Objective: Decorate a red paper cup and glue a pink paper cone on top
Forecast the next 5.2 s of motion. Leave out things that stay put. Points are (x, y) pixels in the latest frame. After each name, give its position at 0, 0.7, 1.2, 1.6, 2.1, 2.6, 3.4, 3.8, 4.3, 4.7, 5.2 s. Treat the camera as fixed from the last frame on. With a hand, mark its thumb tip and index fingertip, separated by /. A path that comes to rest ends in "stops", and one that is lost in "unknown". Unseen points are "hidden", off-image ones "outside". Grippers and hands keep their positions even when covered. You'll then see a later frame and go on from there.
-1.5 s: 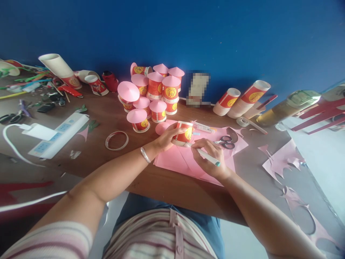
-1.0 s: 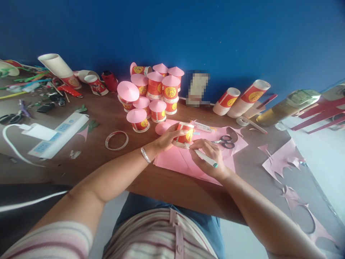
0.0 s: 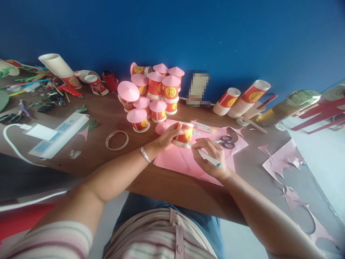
right hand: (195, 147)/(194, 151) (195, 149)/(192, 152) (194, 149)/(192, 152) (198, 145)/(196, 151) (197, 146)/(195, 152) (197, 146)/(195, 151) (193, 151)/(192, 155) (189, 154)/(188, 156) (194, 150)/(192, 152) stops

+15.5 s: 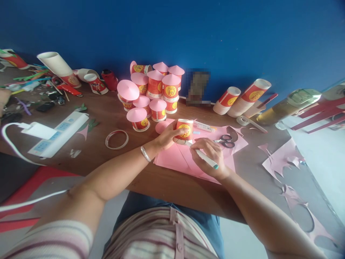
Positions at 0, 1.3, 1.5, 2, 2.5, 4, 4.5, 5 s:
right hand: (193, 147)/(192, 151) (197, 148)/(195, 152) (196, 148)/(194, 152) (196, 146)/(194, 150) (196, 145)/(193, 149) (196, 148)/(194, 151) (191, 154)/(190, 157) (189, 155)/(188, 158)

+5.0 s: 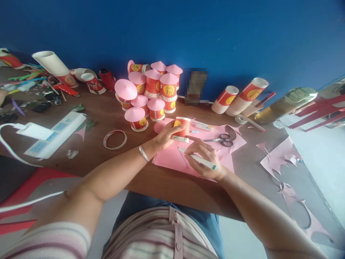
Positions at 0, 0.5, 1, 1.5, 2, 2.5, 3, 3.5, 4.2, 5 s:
right hand: (187, 155)/(186, 158) (193, 148)/(190, 151) (194, 146)/(192, 150) (192, 148)/(190, 151) (191, 147)/(190, 151) (191, 147)/(190, 151) (193, 146)/(191, 150) stops

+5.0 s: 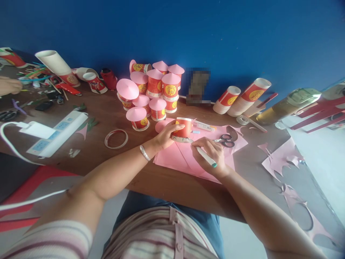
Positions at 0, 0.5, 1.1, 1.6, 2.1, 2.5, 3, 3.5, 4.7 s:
red paper cup with gold emblem: (182, 130) (182, 130) (182, 130) (182, 129) (182, 130) (181, 130) (181, 129) (186, 133) (186, 140)
white marker with green end: (205, 156) (206, 157) (206, 157) (207, 156) (207, 156) (206, 156) (207, 156) (223, 135) (217, 124)
left hand: (185, 125)/(191, 123) (184, 124)/(191, 123) (184, 125)/(191, 122) (184, 124)/(190, 122) (184, 125)/(190, 122) (184, 125)/(191, 121) (184, 126)/(190, 121) (191, 139)/(193, 123) (193, 128)/(194, 126)
right hand: (196, 145)/(193, 149) (196, 145)/(193, 149) (196, 145)/(194, 149) (196, 145)/(194, 148) (196, 144)/(194, 148) (196, 145)/(193, 148) (196, 145)/(193, 147) (211, 129)/(212, 131) (217, 125)/(217, 125)

